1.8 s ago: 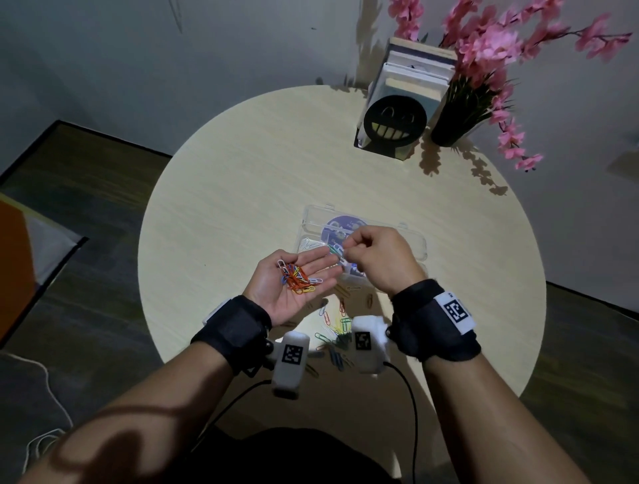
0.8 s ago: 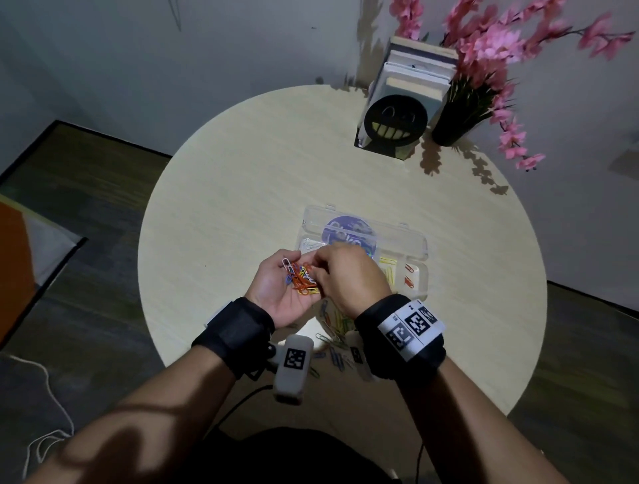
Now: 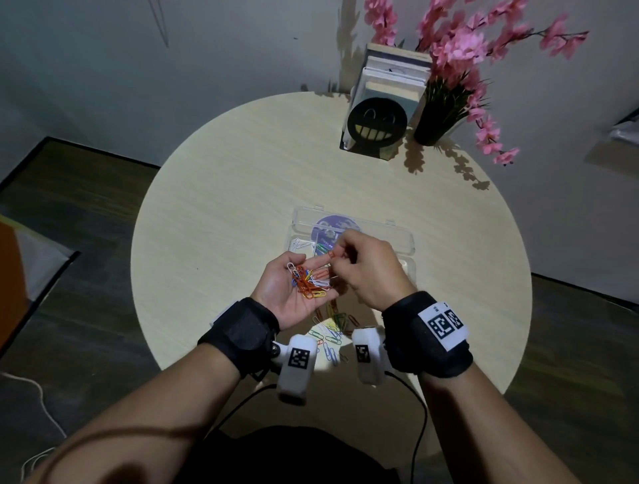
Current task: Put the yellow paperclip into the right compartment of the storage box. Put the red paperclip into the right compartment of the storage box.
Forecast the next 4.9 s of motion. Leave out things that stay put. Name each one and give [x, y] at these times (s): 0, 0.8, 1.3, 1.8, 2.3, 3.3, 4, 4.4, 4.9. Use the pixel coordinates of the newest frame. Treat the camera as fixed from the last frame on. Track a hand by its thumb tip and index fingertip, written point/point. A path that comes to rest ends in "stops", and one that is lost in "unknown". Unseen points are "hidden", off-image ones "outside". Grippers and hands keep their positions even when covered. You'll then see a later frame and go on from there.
handful of colored paperclips: [309, 282] [314, 284] [324, 291] [323, 292] [324, 299] [288, 281] [265, 267] [267, 265] [261, 267]
linked red paperclips: hidden hidden hidden [339, 280] [367, 264] hidden hidden hidden hidden
left hand: [307, 258]/[339, 258] [313, 258]/[334, 259] [327, 267]/[351, 269] [323, 261]/[347, 275] [334, 273]/[346, 285] [292, 257]/[308, 259] [267, 251]/[281, 247] [269, 249]/[283, 245] [264, 250]/[277, 244]
right hand: [337, 260]/[334, 259] [318, 271]/[316, 262] [331, 281]/[327, 271] [340, 269]/[347, 259] [375, 247]/[385, 239] [382, 248]/[372, 247] [301, 244]/[302, 247] [301, 254]/[301, 251] [307, 238]/[305, 241]

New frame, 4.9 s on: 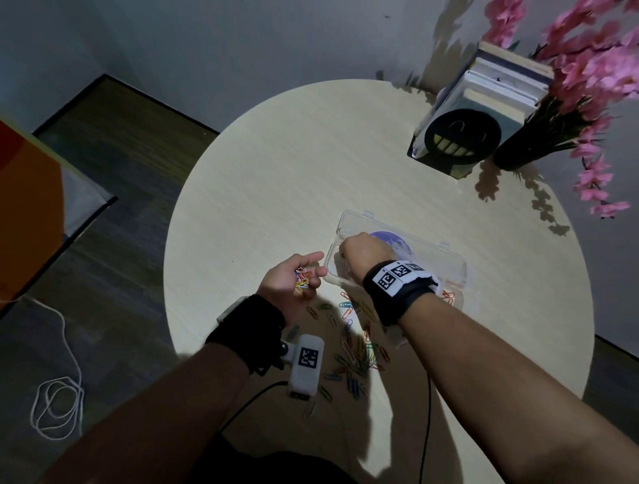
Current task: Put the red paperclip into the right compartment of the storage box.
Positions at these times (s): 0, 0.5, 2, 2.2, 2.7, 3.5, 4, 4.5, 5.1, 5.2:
handful of colored paperclips: [301, 278] [301, 277] [317, 281] [333, 282] [332, 284] [339, 314] [343, 309] [349, 309] [363, 311] [362, 311]
left hand: [308, 260]/[322, 257] [308, 255]/[323, 252] [323, 259]/[338, 258] [339, 256]/[359, 262] [333, 256]/[358, 264] [347, 295]/[375, 293] [343, 288]/[370, 287] [350, 288]/[383, 288] [360, 290]/[388, 293] [362, 289]/[388, 292]
right hand: [355, 256]/[351, 257] [369, 253]/[358, 252] [405, 244]/[399, 244] [418, 269]/[417, 268] [409, 313]/[398, 307] [358, 343]/[347, 314] [367, 328]/[344, 299] [361, 325]/[353, 310] [384, 324]/[379, 305] [382, 325]/[380, 310]

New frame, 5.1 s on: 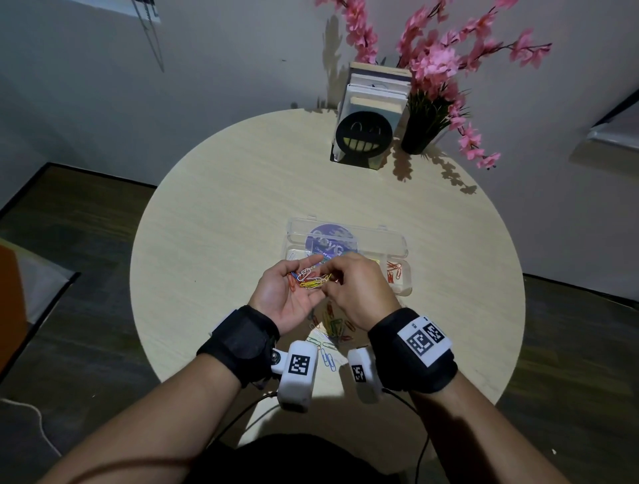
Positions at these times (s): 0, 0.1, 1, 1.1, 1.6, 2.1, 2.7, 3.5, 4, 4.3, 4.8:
handful of colored paperclips: [308, 279] [307, 279] [314, 279] [315, 279] [309, 274] [310, 272] [314, 275] [304, 281] [307, 280] [327, 277] [328, 276]
yellow paperclip: hidden hidden [331, 263] [341, 256] [376, 259] hidden hidden hidden hidden hidden hidden
red paperclip: hidden hidden hidden hidden hidden hidden hidden hidden hidden [332, 260] [403, 254]
left hand: [301, 263]/[323, 259] [302, 262]/[324, 258] [314, 264]/[337, 261] [314, 263]/[335, 262] [305, 259]/[326, 256] [313, 258]/[334, 251] [309, 259]/[332, 257] [285, 242]/[335, 255] [296, 243]/[343, 258] [317, 248]/[352, 261] [324, 255]/[350, 258]
right hand: [324, 282]/[317, 269] [321, 281]/[317, 271] [330, 264]/[330, 264] [341, 260]/[344, 259] [380, 264]/[374, 260] [325, 273]/[319, 267] [357, 247]/[356, 245] [309, 272]/[300, 267] [314, 275]/[311, 273] [343, 263]/[342, 256] [411, 253]/[408, 252]

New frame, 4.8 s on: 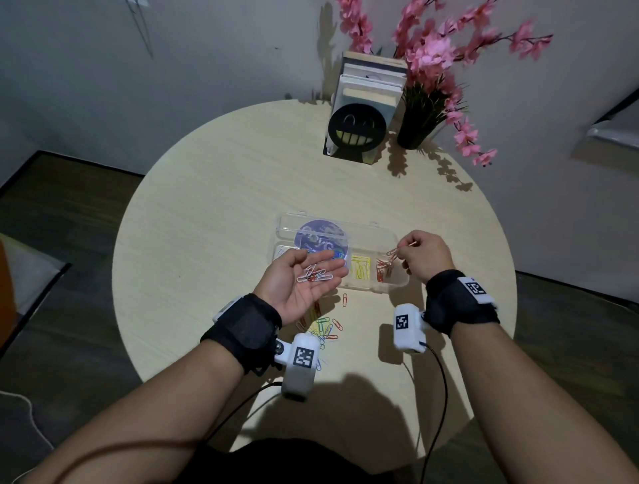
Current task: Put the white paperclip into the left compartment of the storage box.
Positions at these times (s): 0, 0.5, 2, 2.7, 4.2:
handful of colored paperclips: [313, 274] [313, 273] [300, 283] [300, 282] [298, 277]
red paperclip: [392, 253] [384, 266] hidden hidden hidden
left hand: [310, 253]/[336, 257] [312, 256]/[334, 255] [302, 269]/[310, 264] [302, 269]/[310, 264] [302, 263]/[313, 263]
right hand: [400, 252]/[397, 251] [407, 253]/[401, 254] [395, 278]/[395, 278] [402, 279]/[403, 279] [361, 266]/[360, 265]

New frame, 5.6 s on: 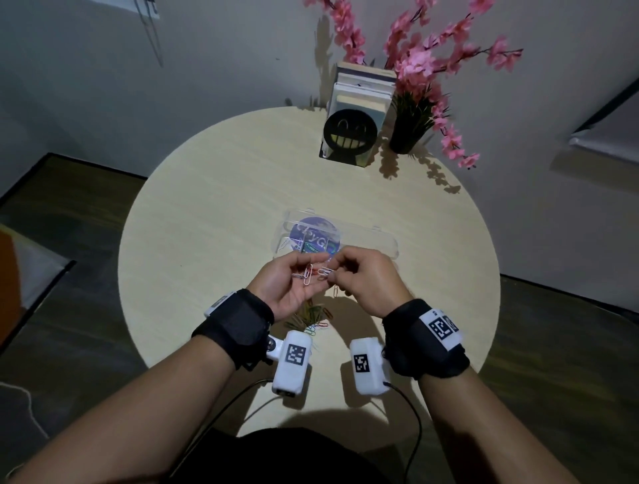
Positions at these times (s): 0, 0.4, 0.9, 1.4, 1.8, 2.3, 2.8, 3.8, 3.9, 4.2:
handful of colored paperclips: [308, 274] [280, 275] [255, 257] [266, 260] [261, 267] [253, 258] [255, 260] [255, 257] [256, 256] hidden
white paperclip: [326, 270] [327, 256] [287, 228] hidden hidden hidden hidden hidden hidden hidden
white paperclip: hidden hidden hidden hidden hidden hidden [257, 265] [279, 237] hidden hidden
left hand: [310, 259]/[330, 257] [277, 254]/[302, 258] [243, 232]/[274, 241] [254, 230]/[287, 240] [245, 230]/[287, 244] [243, 231]/[278, 243] [236, 233]/[269, 246] [234, 231]/[268, 246] [235, 230]/[269, 244] [248, 226]/[274, 242]
right hand: [330, 275]/[327, 272] [327, 256]/[328, 254] [292, 224]/[286, 223] [279, 260]/[268, 253] [271, 267]/[260, 267] [256, 254]/[251, 254] [290, 238]/[292, 238] [288, 231]/[284, 231] [275, 237]/[272, 235] [265, 253]/[263, 253]

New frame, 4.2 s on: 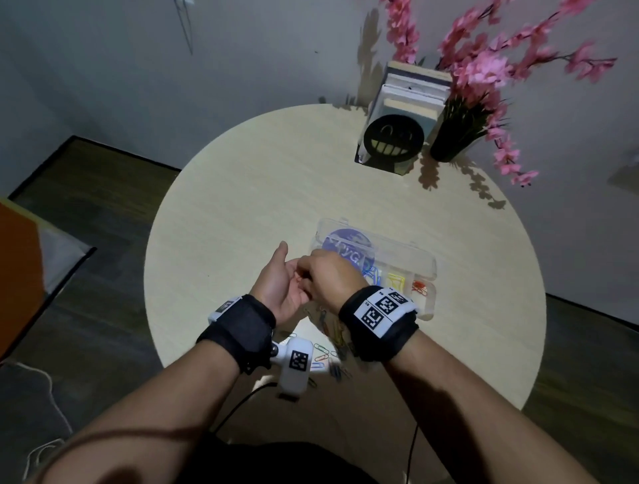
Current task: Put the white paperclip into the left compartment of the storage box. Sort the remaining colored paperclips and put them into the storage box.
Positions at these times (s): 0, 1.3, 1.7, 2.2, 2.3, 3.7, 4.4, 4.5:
pile of mixed colored paperclips: [327, 349] [327, 349] [325, 338] [330, 340] [329, 337] [318, 349] [310, 350] [310, 350]
left hand: [284, 244]/[312, 264] [274, 306]/[273, 299] [301, 316]/[307, 300] [317, 325]/[329, 307] [310, 320]/[320, 296] [278, 340]/[290, 321] [274, 336]/[285, 324] [274, 334]/[286, 324]
right hand: [303, 276]/[300, 274] [380, 321]/[376, 328] [349, 325]/[341, 318] [343, 322]/[333, 309] [345, 317]/[335, 298] [331, 371]/[327, 322] [322, 376]/[303, 329] [324, 362]/[306, 333]

